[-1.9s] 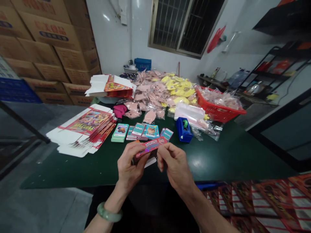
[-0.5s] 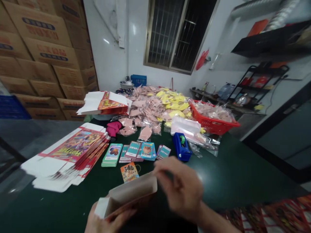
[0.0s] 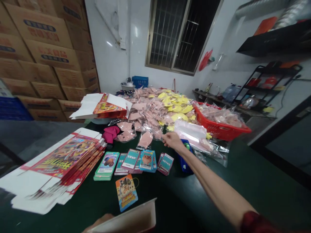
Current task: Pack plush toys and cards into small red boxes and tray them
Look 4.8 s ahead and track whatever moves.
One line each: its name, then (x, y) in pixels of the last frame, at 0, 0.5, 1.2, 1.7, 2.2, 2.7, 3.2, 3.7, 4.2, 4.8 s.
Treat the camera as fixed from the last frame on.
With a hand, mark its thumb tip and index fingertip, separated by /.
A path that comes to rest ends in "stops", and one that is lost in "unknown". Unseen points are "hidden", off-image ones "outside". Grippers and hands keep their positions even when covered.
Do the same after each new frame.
small red printed box: (123, 216) (125, 200) (145, 199) (131, 227) outside outside outside outside outside outside
pink plush toy in clear bag: (145, 139) (164, 132) (169, 169) hidden hidden hidden (189, 202) (207, 207) (193, 229) hidden
right hand: (161, 134)/(164, 139) (167, 129)/(171, 129) (165, 184)/(165, 182) (157, 231)/(149, 208) outside (179, 213)/(181, 223) (204, 205)/(208, 191) (206, 209)/(206, 192) outside/(205, 228) outside

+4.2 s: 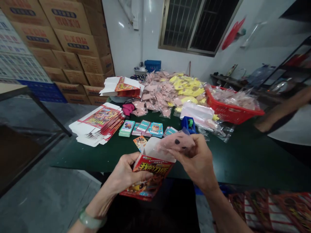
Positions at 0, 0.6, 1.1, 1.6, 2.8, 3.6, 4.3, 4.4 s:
small red printed box: (150, 172) (143, 170) (104, 157) (98, 155) hidden (124, 160) (138, 164) (136, 160)
bunch of picture cards: hidden hidden hidden hidden (155, 130) (162, 119) (143, 148) (138, 151)
left hand: (153, 175)/(152, 166) (145, 177)/(144, 169) (108, 163)/(101, 157) (103, 159)/(94, 154) unknown
right hand: (170, 149)/(184, 145) (159, 160)/(153, 151) (170, 135)/(171, 131) (171, 133)/(171, 137) (154, 130)/(154, 131) (166, 122)/(168, 110) (151, 149)/(144, 143) (143, 159)/(142, 145)

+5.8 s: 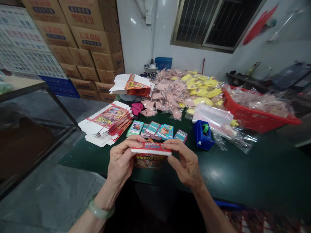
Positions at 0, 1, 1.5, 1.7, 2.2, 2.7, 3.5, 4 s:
small red printed box: (151, 154) (149, 157) (157, 155) (157, 154) (153, 154) (155, 155) (154, 166) (157, 166)
left hand: (139, 148)/(140, 149) (142, 158)/(147, 152) (151, 156)/(147, 148) (154, 156)/(146, 146) (153, 155)/(146, 146) (153, 155)/(146, 146) (154, 159)/(148, 151) (153, 164)/(164, 156)
right hand: (168, 155)/(164, 148) (166, 163)/(164, 154) (174, 153)/(179, 141) (213, 139)/(212, 136) (211, 131)/(211, 132) (208, 139)/(207, 140) (164, 162)/(165, 173) (160, 158)/(162, 176)

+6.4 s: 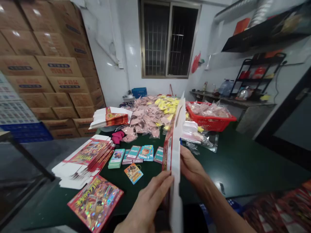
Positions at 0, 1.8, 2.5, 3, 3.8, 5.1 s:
large red and white display tray: (173, 159) (198, 201) outside outside outside outside
left hand: (168, 198)/(170, 173) (170, 162)/(165, 142) (162, 209)/(160, 192) outside outside/(128, 218) outside

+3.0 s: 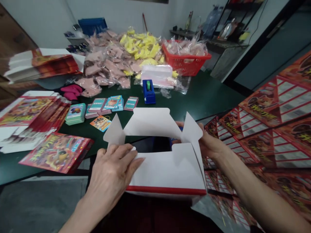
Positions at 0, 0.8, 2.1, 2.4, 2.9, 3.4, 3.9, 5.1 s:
large red and white display tray: (158, 159) (150, 168) (143, 191) (142, 202) (138, 200) (136, 201) (139, 198) (123, 216)
left hand: (141, 158)/(139, 155) (92, 176)/(57, 154) (122, 181)/(110, 161) (123, 183)/(112, 157) (120, 182)/(111, 155) (115, 177)/(112, 160) (113, 177)/(112, 160) (87, 178)/(109, 165)
right hand: (193, 125)/(175, 124) (162, 157)/(167, 134) (155, 162)/(162, 146) (153, 165)/(156, 153) (153, 176)/(157, 154) (151, 176)/(145, 155) (155, 168)/(156, 141) (154, 182)/(135, 174)

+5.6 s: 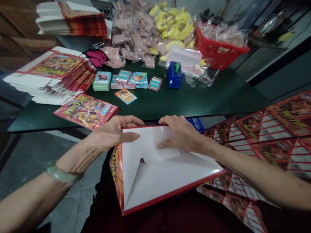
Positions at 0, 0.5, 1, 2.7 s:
large red and white display tray: (163, 167) (173, 178) (220, 82) hidden
left hand: (143, 137)/(144, 127) (151, 138)/(152, 130) unknown
right hand: (158, 145)/(159, 126) (177, 147)/(175, 135) (280, 56)/(284, 7) unknown

